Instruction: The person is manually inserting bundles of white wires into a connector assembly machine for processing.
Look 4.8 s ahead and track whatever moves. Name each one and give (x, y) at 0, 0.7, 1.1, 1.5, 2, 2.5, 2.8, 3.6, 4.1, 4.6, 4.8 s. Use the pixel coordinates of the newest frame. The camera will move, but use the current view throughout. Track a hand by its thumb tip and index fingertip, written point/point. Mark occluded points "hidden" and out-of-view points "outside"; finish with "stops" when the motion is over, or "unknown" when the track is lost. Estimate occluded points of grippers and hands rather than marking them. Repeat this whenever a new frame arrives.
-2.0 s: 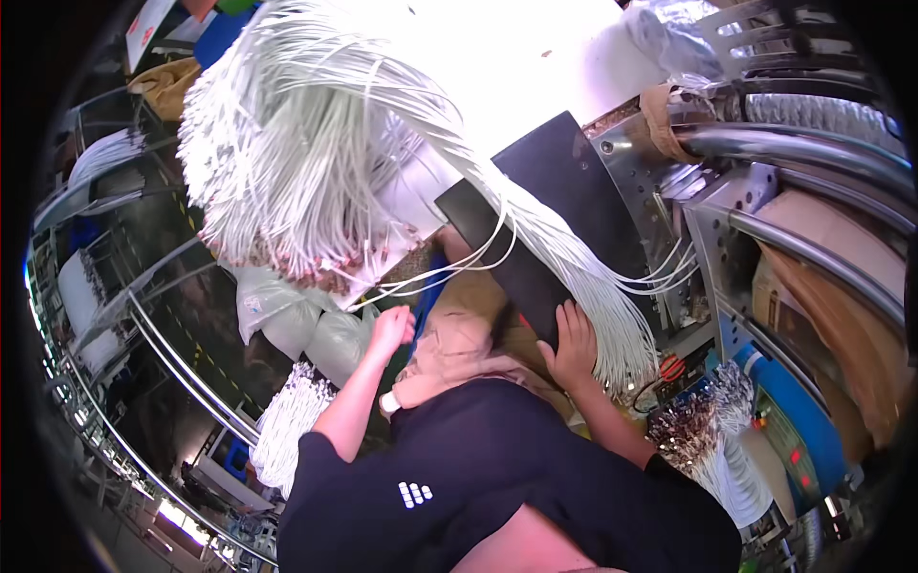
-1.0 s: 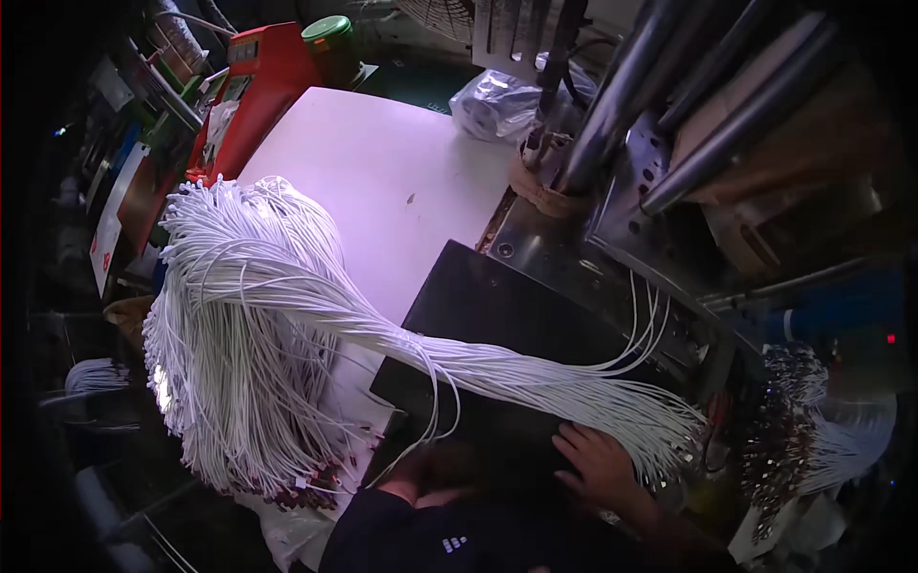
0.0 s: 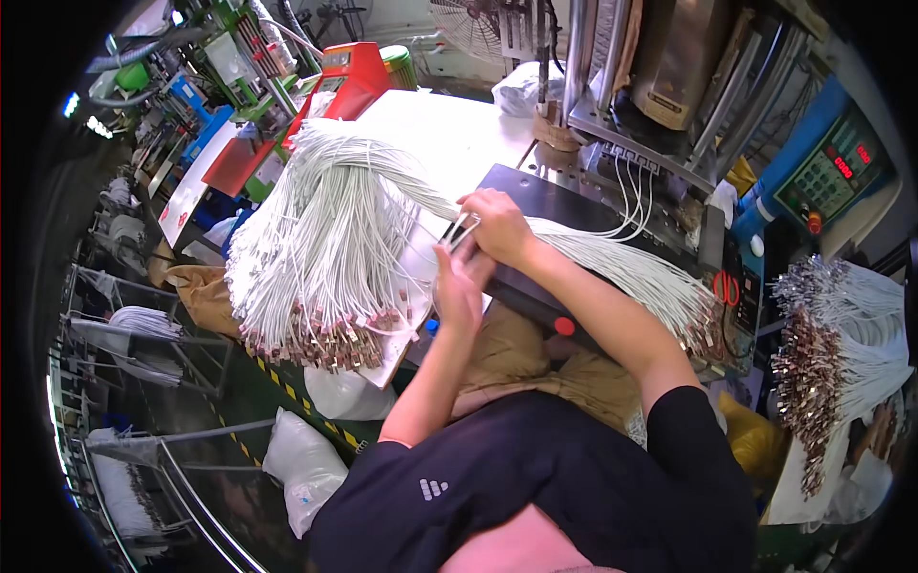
few loose white cables: (459, 232) (496, 170) (501, 173) (500, 164) (513, 160) hidden hidden hidden hidden hidden hidden
set of four white cables: (631, 212) (631, 212) (631, 212) (631, 212) (631, 212) (634, 218) (558, 179) (535, 176) stops
white plastic molding runner: hidden hidden hidden hidden hidden hidden hidden hidden (604, 213) (589, 274) (610, 268)
left hand: (437, 245)/(467, 229) (445, 129)/(398, 143) (460, 175)/(434, 182) (495, 145)/(480, 153) (610, 195)/(598, 178) (645, 186)/(648, 201) (527, 117)/(533, 126) (635, 161)/(621, 146) (598, 206)/(604, 203) (580, 258)/(588, 250) (599, 254)/(608, 243)
right hand: (461, 233)/(456, 216) (488, 229)/(505, 194) (518, 236)/(537, 199) (622, 310)/(651, 274) (678, 220)/(684, 211) (645, 154)/(650, 141) (656, 159)/(661, 150) (674, 147)/(677, 144) (653, 152)/(658, 147) (653, 166)/(659, 163) (628, 256)/(621, 247)

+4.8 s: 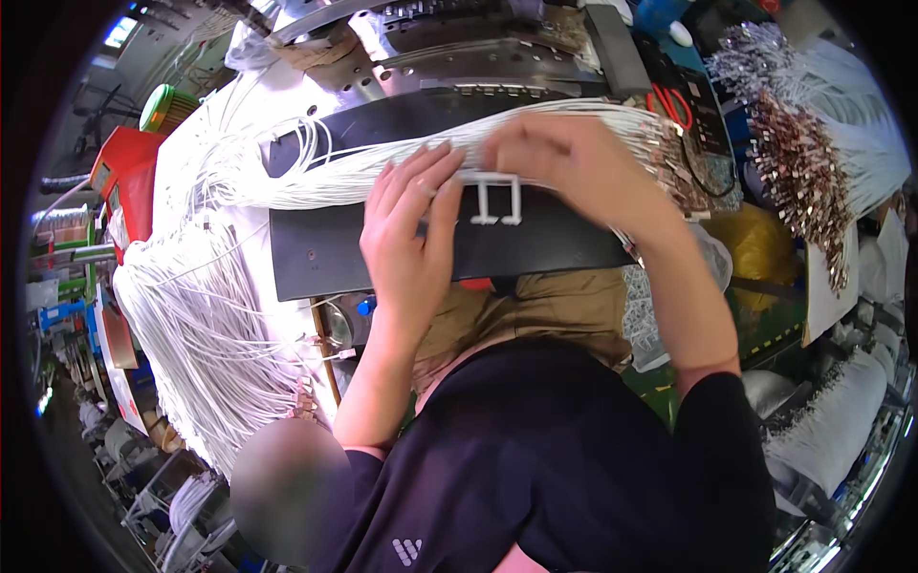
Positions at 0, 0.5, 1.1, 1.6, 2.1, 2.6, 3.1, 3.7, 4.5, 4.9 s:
long bundle of white USB cables: (402, 160) (402, 160) (402, 160) (402, 160) (402, 160) (402, 160) (464, 156) (443, 166) (374, 175) (383, 180)
left hand: (454, 190)/(459, 162) (484, 5)/outside (506, 237)/(518, 231) (368, 293)/(385, 296) (371, 300)/(384, 304) (394, 292)/(401, 302) (383, 139)/(374, 135) (369, 103)/(352, 128) (389, 109)/(356, 149) (364, 99)/(363, 119)
right hand: (503, 162)/(487, 146) (691, 302)/(695, 295) (672, 281)/(662, 287) (590, 278)/(584, 280) (584, 281)/(575, 285) (573, 279)/(571, 284) (510, 142)/(514, 111) (514, 172)/(526, 130) (493, 183)/(494, 142) (458, 170)/(448, 129)

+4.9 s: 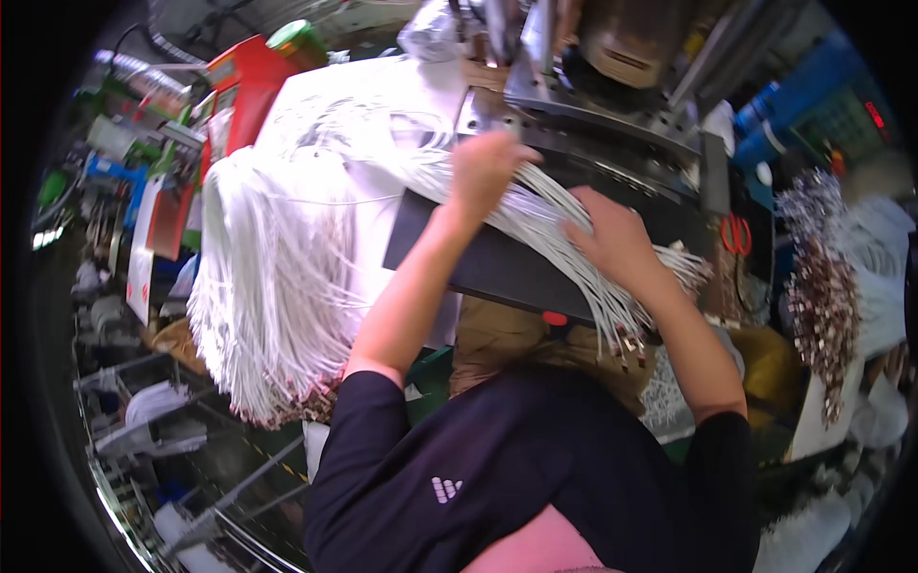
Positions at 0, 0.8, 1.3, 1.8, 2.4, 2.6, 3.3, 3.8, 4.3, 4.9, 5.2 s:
long bundle of white USB cables: (524, 212) (538, 235) (535, 251) stops
set of four white cables: hidden (612, 194) (596, 189) (598, 183) (607, 203) (585, 272) (596, 247) (574, 230) (574, 236) stops
left hand: (533, 144)/(518, 156) (571, 170)/(536, 178) (537, 181)/(526, 178) (584, 192)/(569, 180) (600, 194)/(582, 194) (626, 254)/(624, 279) (632, 233)/(631, 246) (604, 176)/(607, 183) (614, 198)/(610, 214) (611, 194)/(604, 210) (610, 199)/(601, 213)
right hand: (577, 228)/(578, 193) (651, 210)/(654, 174) (649, 213)/(653, 193) (624, 212)/(626, 207) (642, 215)/(643, 199) (635, 246)/(623, 227) (662, 176)/(645, 174) (651, 196)/(655, 165) (637, 185)/(620, 183) (630, 192)/(624, 185) (633, 192)/(627, 184)

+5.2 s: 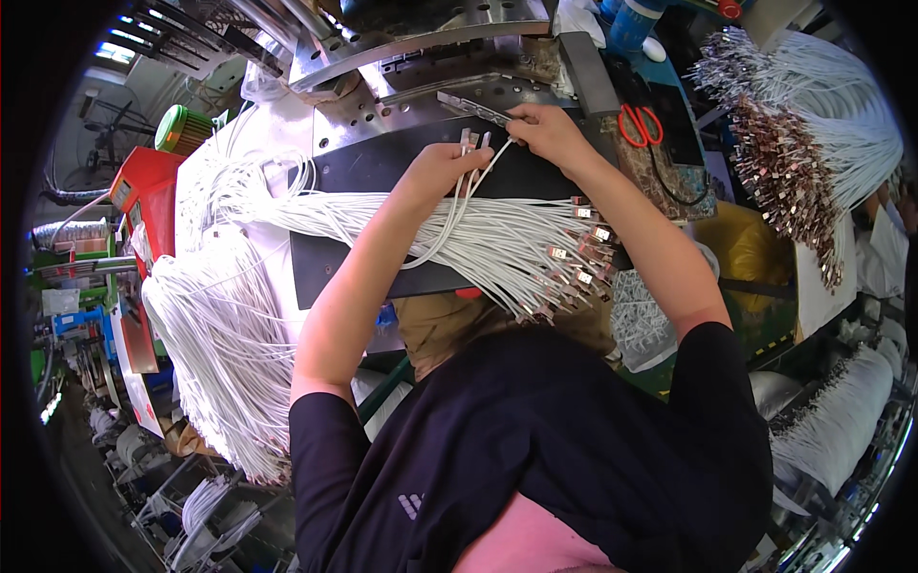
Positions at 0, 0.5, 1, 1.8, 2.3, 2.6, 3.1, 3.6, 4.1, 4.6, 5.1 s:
set of four white cables: (462, 201) (457, 203) (458, 209) (461, 213) (461, 218) (466, 224) (462, 228) (462, 228) (460, 197) (454, 90) (442, 118)
white plastic molding runner: hidden hidden hidden hidden hidden hidden hidden (448, 94) (475, 125) stops
metal connector holder bar: (483, 112) (490, 129) (496, 130) (486, 132) (482, 138) (480, 152) (475, 155) (475, 155) (464, 148) hidden hidden
metal connector holder bar: hidden hidden hidden hidden hidden hidden hidden (435, 84) (475, 112) stops
left hand: (484, 149)/(483, 166) (491, 154)/(491, 166) (474, 156)/(474, 167) (478, 158)/(478, 169) (465, 152)/(465, 174) (442, 159)/(427, 171) (385, 148)/(383, 169) (403, 160)/(402, 171) (489, 205)/(481, 196) (490, 90)/(477, 86) (430, 72)/(420, 73)
right hand: (509, 131)/(504, 124) (501, 143)/(497, 130) (500, 151)/(503, 138) (502, 154)/(501, 140) (504, 159)/(503, 147) (501, 152)/(503, 132) (490, 20)/(496, 14) (499, 71)/(502, 56) (517, 149)/(513, 133) outside (458, 42)/(467, 18)

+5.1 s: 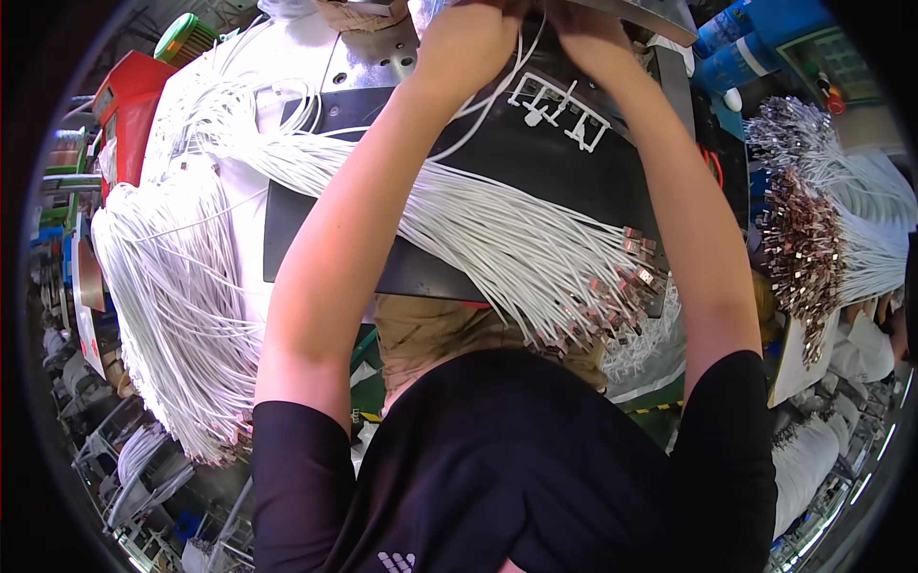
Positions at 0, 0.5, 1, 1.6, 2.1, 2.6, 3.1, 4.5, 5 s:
set of four white cables: (495, 86) (502, 84) (496, 84) (481, 96) (485, 93) (486, 93) (474, 101) (490, 91) (490, 97)
left hand: (502, 29)/(487, 27) (509, 31)/outside (485, 20)/outside (383, 206)/(388, 178) (387, 205)/(398, 184) (392, 206)/(402, 186) unknown
right hand: (544, 8)/outside (521, 23)/outside (528, 10)/outside outside outside outside outside (646, 124)/(637, 109) (608, 351)/(610, 336)

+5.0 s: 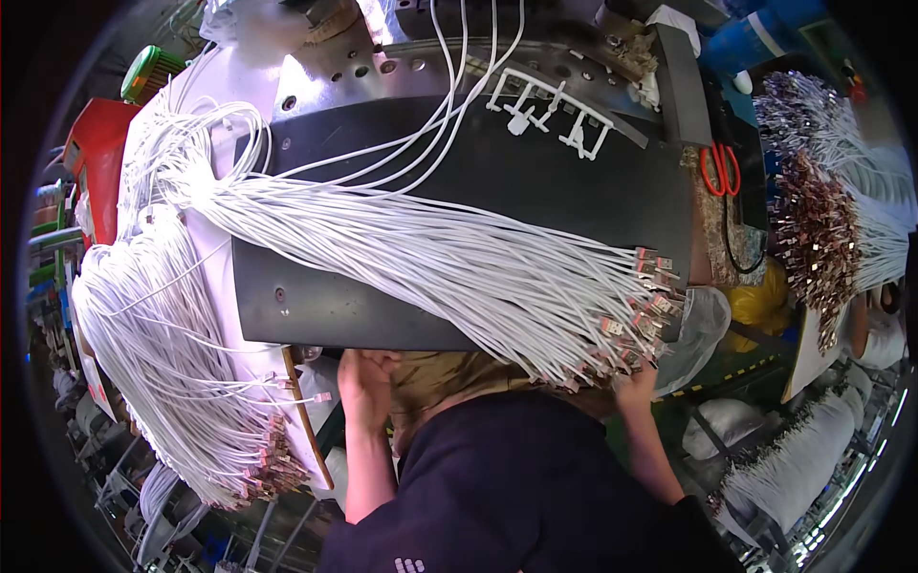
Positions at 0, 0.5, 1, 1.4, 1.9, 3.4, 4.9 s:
set of four white cables: hidden hidden hidden hidden hidden (564, 166) (484, 193)
white plastic molding runner: (549, 113) (549, 113) (549, 113) (549, 113) (743, 252) hidden hidden
left hand: (354, 342)/(378, 338) (353, 332)/(362, 331) (355, 329)/(361, 324) (490, 384)/(462, 334) (427, 194)/(438, 155) (501, 174)/(479, 179) (521, 114)/(535, 116)
right hand: (619, 361)/(620, 345) (600, 359)/(606, 330) (594, 350)/(597, 320) (739, 297)/(706, 307) (787, 249)/(767, 235) (651, 185)/(643, 167) (571, 150)/(567, 133)

